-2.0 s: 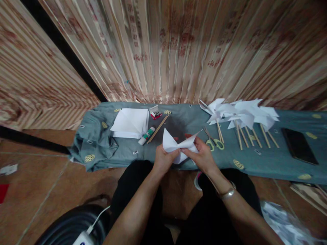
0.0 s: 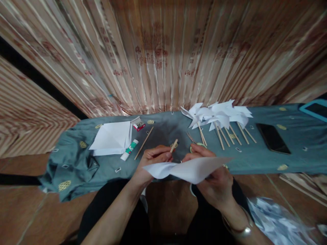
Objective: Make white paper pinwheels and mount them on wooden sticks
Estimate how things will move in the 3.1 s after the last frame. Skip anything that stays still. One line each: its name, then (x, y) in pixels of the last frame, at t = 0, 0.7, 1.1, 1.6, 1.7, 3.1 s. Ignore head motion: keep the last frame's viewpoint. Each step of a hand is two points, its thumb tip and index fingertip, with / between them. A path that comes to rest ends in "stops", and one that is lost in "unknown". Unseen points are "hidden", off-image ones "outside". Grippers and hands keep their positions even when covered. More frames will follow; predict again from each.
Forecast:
white paper pinwheel: (183, 169) (175, 173) (176, 173) hidden hidden (175, 176)
wooden stick: (166, 159) (152, 161) (152, 160) (148, 162) (148, 162) (153, 161)
left hand: (174, 155)/(174, 153) (162, 151)/(162, 150) (162, 152)/(163, 145) (160, 148)/(163, 145) (159, 147)/(161, 145) (166, 154)/(170, 148)

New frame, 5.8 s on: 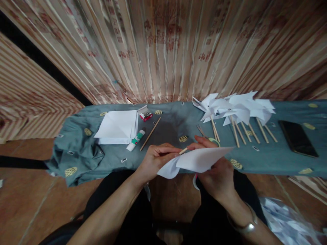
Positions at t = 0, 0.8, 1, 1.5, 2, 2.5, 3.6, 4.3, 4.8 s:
white paper pinwheel: (186, 161) (178, 154) (177, 155) (174, 153) (181, 145) (181, 145) (181, 147) (182, 149) (187, 168)
wooden stick: (166, 164) hidden hidden hidden (152, 157) (148, 157) (147, 159) (148, 163) (157, 186)
left hand: (183, 155)/(183, 152) (175, 159)/(178, 159) (171, 161)/(177, 157) (177, 168)/(173, 156) (176, 147)/(174, 144) (176, 147)/(172, 148) (174, 150)/(173, 150) (173, 152)/(173, 152) (181, 187)/(186, 177)
right hand: (190, 159)/(190, 147) (181, 154)/(181, 139) (181, 155)/(180, 140) (180, 153)/(179, 140) (184, 148)/(186, 134) (182, 149)/(183, 136) (182, 151)/(179, 144) (183, 152)/(178, 144) (192, 168)/(185, 164)

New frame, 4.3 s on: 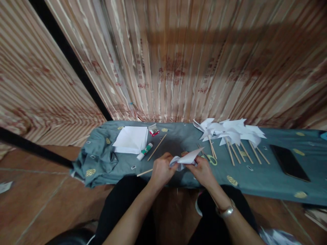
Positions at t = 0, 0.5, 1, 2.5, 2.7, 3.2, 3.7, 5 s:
white paper pinwheel: (184, 160) (187, 175) (173, 182) (170, 178) (170, 177) (168, 177) (169, 177) (171, 180)
wooden stick: (155, 169) (162, 191) (171, 218) (173, 213) (174, 212) (175, 209) (173, 211) (168, 213)
left hand: (177, 162)/(177, 163) (182, 190)/(187, 182) (178, 190)/(180, 203) (174, 188)/(180, 191) (175, 188)/(180, 192) (175, 186)/(181, 199) (174, 187)/(178, 203) (173, 190)/(175, 197)
right hand: (185, 162)/(181, 156) (191, 174)/(186, 172) (179, 177)/(179, 177) (174, 175)/(175, 175) (174, 175)/(177, 176) (174, 174)/(177, 177) (175, 175)/(177, 176) (174, 173)/(174, 173)

